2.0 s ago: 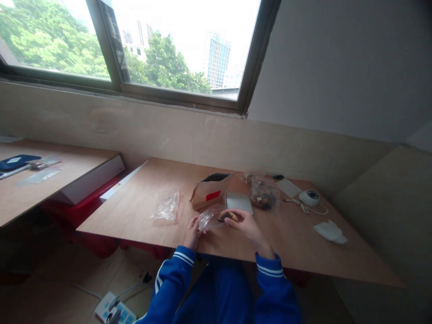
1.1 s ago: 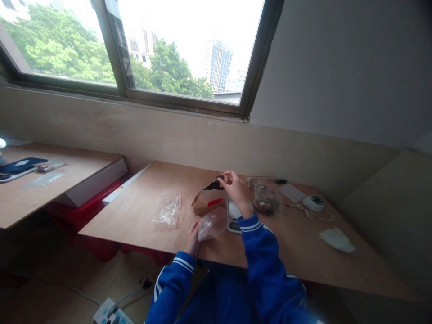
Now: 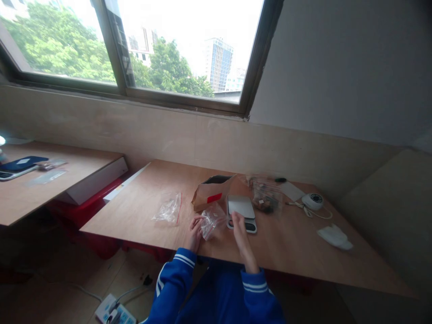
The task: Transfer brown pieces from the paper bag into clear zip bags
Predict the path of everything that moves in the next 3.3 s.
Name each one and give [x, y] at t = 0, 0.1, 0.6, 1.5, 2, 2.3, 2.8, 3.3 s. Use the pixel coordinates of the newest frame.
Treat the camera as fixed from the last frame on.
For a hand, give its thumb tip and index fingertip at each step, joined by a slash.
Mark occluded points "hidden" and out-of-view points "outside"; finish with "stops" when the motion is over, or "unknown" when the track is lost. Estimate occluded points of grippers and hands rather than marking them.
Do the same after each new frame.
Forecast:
empty clear zip bag: [213, 220] [215, 221] [220, 219] [188, 227] [173, 205] stops
clear zip bag with small white label: hidden hidden hidden hidden [267, 198] [270, 203] [210, 218] [201, 222]
left hand: [203, 221]/[202, 219] [205, 223]/[203, 220] [208, 229]/[211, 223] [182, 221]/[183, 222] [159, 205]/[152, 203] [183, 217]/[183, 217] [218, 226]/[219, 232] [210, 226]/[210, 236]
right hand: [235, 210]/[234, 210] [231, 216]/[235, 216] [224, 225]/[229, 218] [251, 217]/[248, 216] [275, 200]/[274, 200] [278, 201]/[276, 202] [220, 224]/[218, 227] [208, 231]/[211, 237]

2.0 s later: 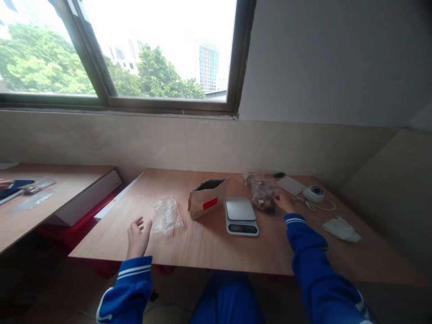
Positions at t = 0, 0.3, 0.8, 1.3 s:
clear zip bag with small white label: [266, 197] [269, 203] [205, 228] [196, 233]
left hand: [150, 219]/[144, 217] [176, 230]/[177, 230] [214, 236]/[216, 242] [206, 238]/[207, 248]
right hand: [275, 198]/[273, 198] [277, 200]/[275, 201] [215, 235]/[214, 237] [203, 244]/[207, 249]

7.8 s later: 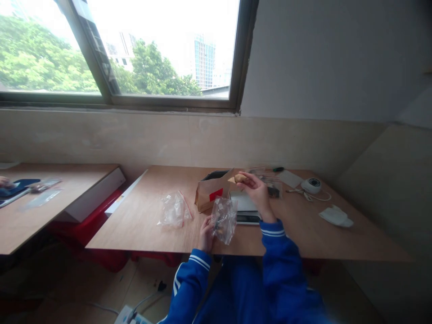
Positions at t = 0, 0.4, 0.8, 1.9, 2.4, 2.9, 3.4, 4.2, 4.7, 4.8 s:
light tan piece: [238, 178] [215, 169] [217, 173] [218, 175] hidden hidden hidden hidden hidden hidden
right hand: [238, 184]/[240, 174] [216, 174]/[217, 166] [219, 178]/[218, 168] [220, 177]/[218, 173] [222, 175]/[217, 175] [244, 214]/[243, 216] [222, 233]/[220, 214] [229, 220]/[229, 216] [223, 221]/[224, 217] [226, 220]/[227, 217]

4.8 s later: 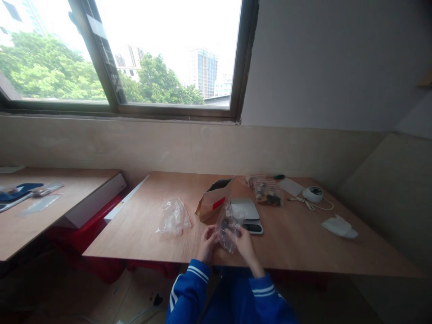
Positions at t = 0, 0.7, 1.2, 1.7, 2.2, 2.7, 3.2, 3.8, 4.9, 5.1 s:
clear zip bag with small white label: [229, 228] [220, 218] [226, 225] [226, 224] [226, 223] [228, 240] [213, 238] [179, 218] [174, 217] [176, 220]
dark brown chunk: [228, 229] [227, 238] [230, 176] hidden hidden hidden hidden hidden hidden hidden
clear zip bag full of brown pieces: hidden hidden hidden hidden hidden hidden hidden [266, 192] [277, 235] [248, 233]
left hand: [219, 233]/[218, 228] [213, 227]/[218, 226] [217, 231]/[218, 228] [217, 230]/[218, 229] [218, 231]/[218, 227] [216, 233]/[223, 231] [195, 240]/[199, 240] [182, 228]/[169, 222] [178, 215]/[181, 213] [208, 224]/[212, 225]
right hand: [226, 229]/[227, 225] [230, 241]/[225, 237] [233, 184]/[232, 177] [222, 188]/[214, 188] [247, 220]/[251, 217] [240, 227]/[237, 228] [246, 226]/[239, 228] [263, 202]/[264, 194] [286, 228]/[281, 225] [263, 224]/[257, 222]

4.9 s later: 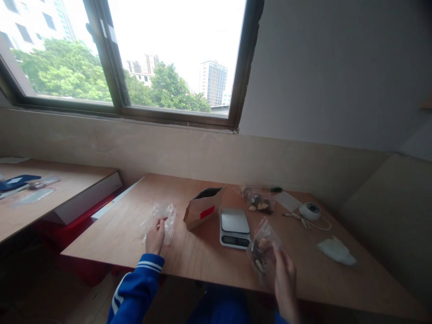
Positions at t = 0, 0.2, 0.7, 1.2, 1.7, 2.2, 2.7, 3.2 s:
clear zip bag full of brown pieces: [264, 253] [232, 248] [213, 267] [211, 273] [200, 260] [196, 259] [205, 252] [202, 250]
left hand: [164, 220]/[168, 219] [190, 234]/[196, 235] [208, 256]/[204, 267] [206, 261]/[209, 268] [206, 253]/[200, 266] [202, 250]/[198, 261] [209, 250]/[208, 259] [210, 254]/[207, 266]
right hand: [273, 247]/[270, 243] [248, 240]/[244, 237] [223, 244]/[222, 240] [219, 248]/[218, 243] [205, 256]/[203, 256] [196, 261]/[198, 262] [205, 253]/[206, 258] [207, 253]/[210, 258]

